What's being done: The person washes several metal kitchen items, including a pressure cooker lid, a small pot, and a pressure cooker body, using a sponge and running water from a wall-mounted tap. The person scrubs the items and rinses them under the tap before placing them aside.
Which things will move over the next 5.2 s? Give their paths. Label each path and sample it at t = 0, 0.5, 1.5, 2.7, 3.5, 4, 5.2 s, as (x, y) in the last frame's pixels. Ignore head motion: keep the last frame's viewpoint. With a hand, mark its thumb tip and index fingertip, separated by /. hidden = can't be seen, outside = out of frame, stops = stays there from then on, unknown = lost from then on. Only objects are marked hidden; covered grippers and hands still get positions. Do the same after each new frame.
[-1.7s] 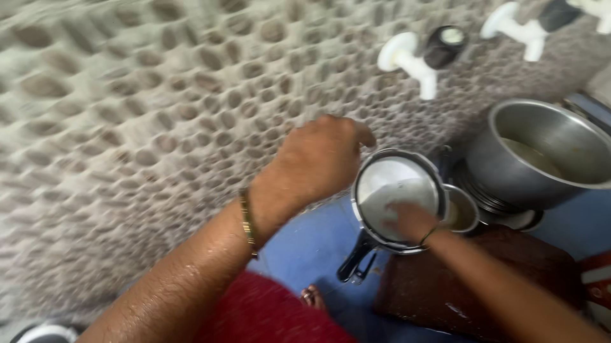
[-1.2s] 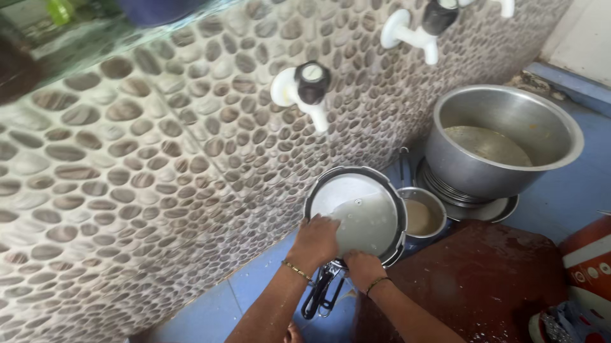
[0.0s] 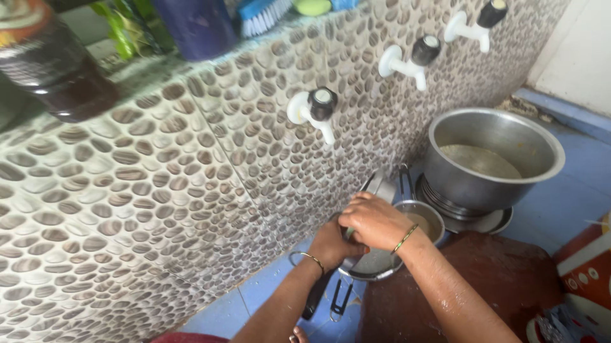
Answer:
large pressure cooker lid with long black handle: (370, 202) (349, 224) (334, 232) (343, 228) (346, 217) (362, 210) (381, 190)
left hand: (367, 252)/(350, 219) (342, 219)/(339, 212) (309, 202)/(320, 209) (301, 194)/(303, 198) (325, 189)/(317, 184) (344, 175)/(354, 188) (329, 208)/(309, 197)
right hand: (361, 232)/(355, 229) (330, 112)/(342, 100) (329, 211)/(333, 192) (397, 194)/(383, 201) (379, 167)/(374, 173) (377, 161)/(374, 165) (319, 103)/(335, 79)

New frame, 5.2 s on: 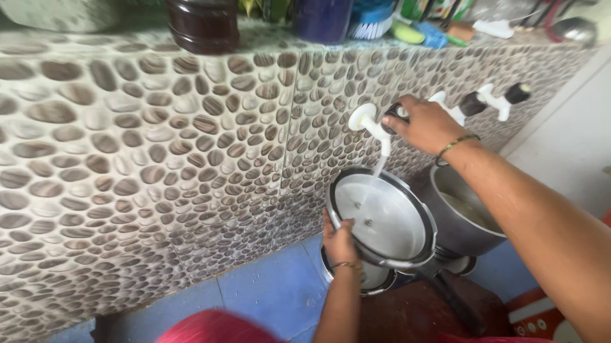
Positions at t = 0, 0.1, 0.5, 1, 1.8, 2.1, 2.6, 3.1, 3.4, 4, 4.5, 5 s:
large pressure cooker lid with long black handle: (382, 219) (373, 221) (358, 230) (350, 225) (405, 215) (407, 230) (361, 233) (308, 258) (304, 267) (156, 287) outside outside
black tap knob: (397, 116) (398, 118) (391, 117) (383, 119) (383, 119) (383, 119) (383, 119) (373, 118) (379, 119) hidden hidden hidden
left hand: (350, 220)/(327, 206) (340, 223)/(321, 207) (325, 235)/(312, 221) (332, 233)/(319, 210) (360, 244)/(366, 235) (351, 209)/(357, 205) (293, 237)/(320, 231) (234, 249)/(256, 246) (245, 237)/(253, 251) (162, 217)/(147, 224) outside outside
right hand: (386, 122)/(400, 107) (381, 122)/(400, 103) (406, 123)/(397, 121) (368, 257)/(355, 246) (430, 280)/(411, 264) (447, 253)/(439, 236) (409, 236)/(395, 226) (372, 134)/(369, 104) (363, 133)/(384, 99) outside/(195, 306) outside outside

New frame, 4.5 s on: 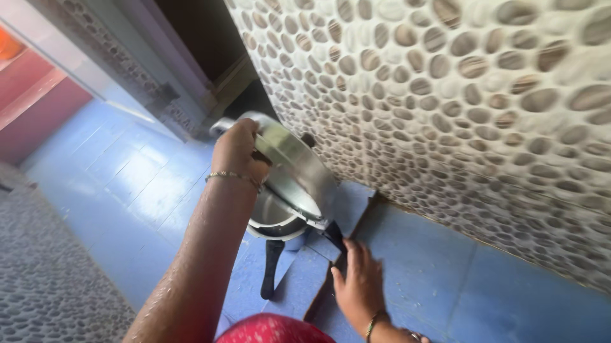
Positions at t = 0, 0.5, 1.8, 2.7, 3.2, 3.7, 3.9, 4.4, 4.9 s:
large pressure cooker lid with long black handle: (286, 171) (255, 184) (260, 187) (283, 195) (275, 184) (268, 181) (270, 177) (265, 176) (268, 200)
left hand: (257, 123)/(261, 123) (242, 116)/(244, 118) (292, 188)/(287, 180) (245, 224)/(258, 222) (246, 221)/(261, 216) (270, 238)/(278, 199) (279, 229)/(285, 206) (281, 220)/(285, 212) (252, 233)/(257, 234)
right hand: (330, 269)/(348, 235) (319, 232)/(333, 241) (304, 238)/(306, 200) (323, 261)/(327, 253) (317, 252)/(317, 228) (315, 252)/(305, 231) (317, 250)/(302, 228) (319, 232)/(309, 214) (319, 222)/(321, 212)

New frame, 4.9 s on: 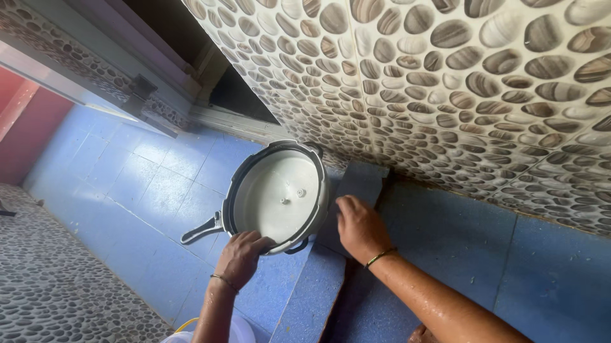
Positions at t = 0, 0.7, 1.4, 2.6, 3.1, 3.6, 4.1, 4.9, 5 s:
large pressure cooker lid with long black handle: (275, 196) (271, 180) (275, 170) (283, 178) (287, 179) (297, 181) (347, 186) (385, 215) (357, 210)
small metal pressure cooker body: hidden hidden hidden hidden hidden hidden (282, 179) (194, 173) (144, 177)
large pressure cooker body with long black handle: (294, 224) (294, 224) (294, 224) (278, 237) (279, 230) (262, 223) (215, 216) stops
left hand: (266, 243)/(272, 242) (293, 230)/(291, 198) (237, 244)/(240, 245) (276, 229)/(297, 223) (276, 220)/(280, 216) (270, 222)/(263, 228) (303, 219)/(286, 197) (174, 204)/(176, 199) (129, 216)/(141, 214)
right hand: (339, 214)/(338, 203) (380, 236)/(379, 235) (376, 219)/(372, 199) (306, 223)/(300, 222) (313, 225)/(296, 216) (320, 214)/(317, 222) (402, 235)/(396, 227) (402, 256)/(414, 245) (383, 258)/(388, 244)

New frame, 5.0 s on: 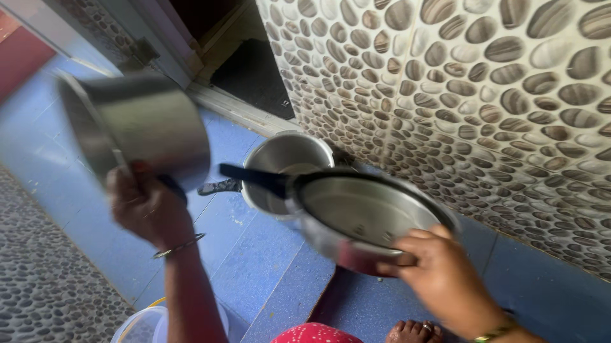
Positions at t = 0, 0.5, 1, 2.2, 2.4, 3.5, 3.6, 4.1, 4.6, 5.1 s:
large pressure cooker lid with long black handle: (368, 219) (284, 168) (314, 188) (314, 188) (314, 188) (314, 188) (314, 188) (314, 188) hidden hidden
small metal pressure cooker body: (138, 135) (166, 144) (269, 152) (326, 171) (403, 174) (403, 174) (403, 174) (403, 174) hidden hidden
left hand: (138, 168)/(150, 170) (177, 190)/(185, 192) (275, 192)/(274, 191) (406, 319)/(412, 302) (429, 322)/(430, 304) outside outside outside outside outside
right hand: (389, 271)/(396, 258) (298, 211)/(296, 215) (326, 217)/(325, 187) outside outside outside outside unknown

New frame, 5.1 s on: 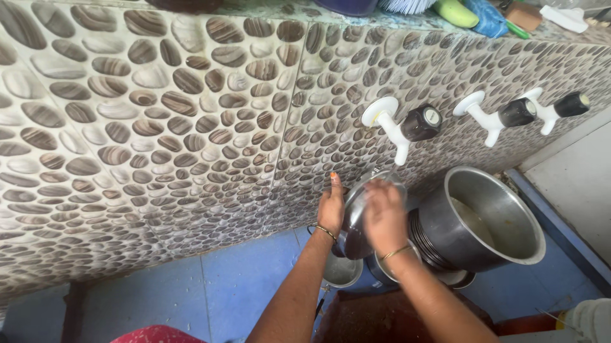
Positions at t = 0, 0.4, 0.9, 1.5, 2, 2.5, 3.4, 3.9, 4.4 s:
small pressure cooker lid with black knob: (363, 215) (379, 197) (365, 208) (373, 218) (374, 231) (357, 213) (377, 220) (362, 220) (369, 216)
left hand: (332, 175)/(343, 192) (332, 169)/(344, 183) (354, 190)/(346, 205) (325, 182)/(330, 191) (367, 188)/(356, 207) (344, 190)/(339, 204) (336, 192)/(349, 210) (341, 193)/(339, 218) (321, 182)/(333, 204)
right hand: (372, 198)/(374, 188) (360, 193)/(365, 178) (399, 173)/(401, 174) (431, 205)/(415, 209) (365, 201)/(366, 191) (474, 130)/(448, 135) (358, 216)/(363, 195) (393, 181)/(381, 180) (412, 190)/(395, 195)

